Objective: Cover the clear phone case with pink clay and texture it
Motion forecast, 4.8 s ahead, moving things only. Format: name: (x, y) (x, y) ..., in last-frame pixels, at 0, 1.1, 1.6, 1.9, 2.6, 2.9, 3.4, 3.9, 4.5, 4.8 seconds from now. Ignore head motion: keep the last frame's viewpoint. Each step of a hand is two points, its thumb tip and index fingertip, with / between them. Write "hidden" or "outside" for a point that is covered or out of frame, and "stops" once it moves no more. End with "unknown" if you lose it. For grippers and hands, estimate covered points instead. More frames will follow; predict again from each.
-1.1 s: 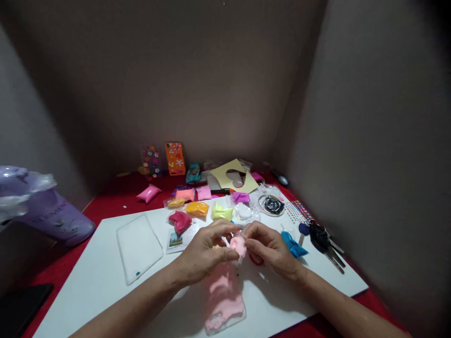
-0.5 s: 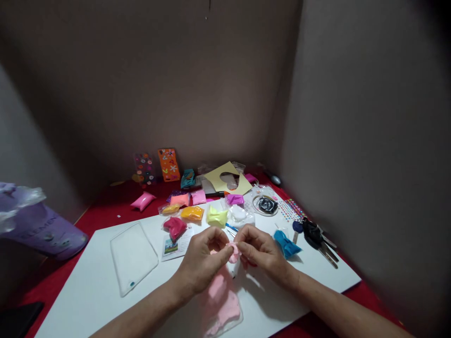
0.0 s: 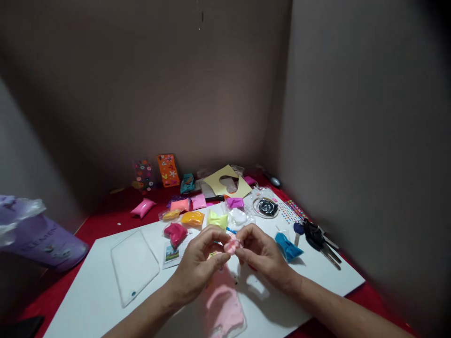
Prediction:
left hand: (233, 250)/(234, 245) (233, 246)/(226, 247) (224, 250)/(226, 254) (228, 244)/(222, 244) (236, 246)/(228, 246) (232, 243)/(225, 246) (227, 243)/(220, 247) (231, 249)/(223, 253) (233, 247)/(227, 244) (232, 247)/(228, 248)
right hand: (236, 250)/(240, 246) (236, 250)/(238, 248) (238, 268)/(232, 259) (236, 261)/(236, 250) (240, 240)/(238, 248) (233, 247)/(236, 249) (233, 266)/(232, 262) (239, 255)/(239, 257) (237, 255)/(238, 247) (237, 253)/(237, 247)

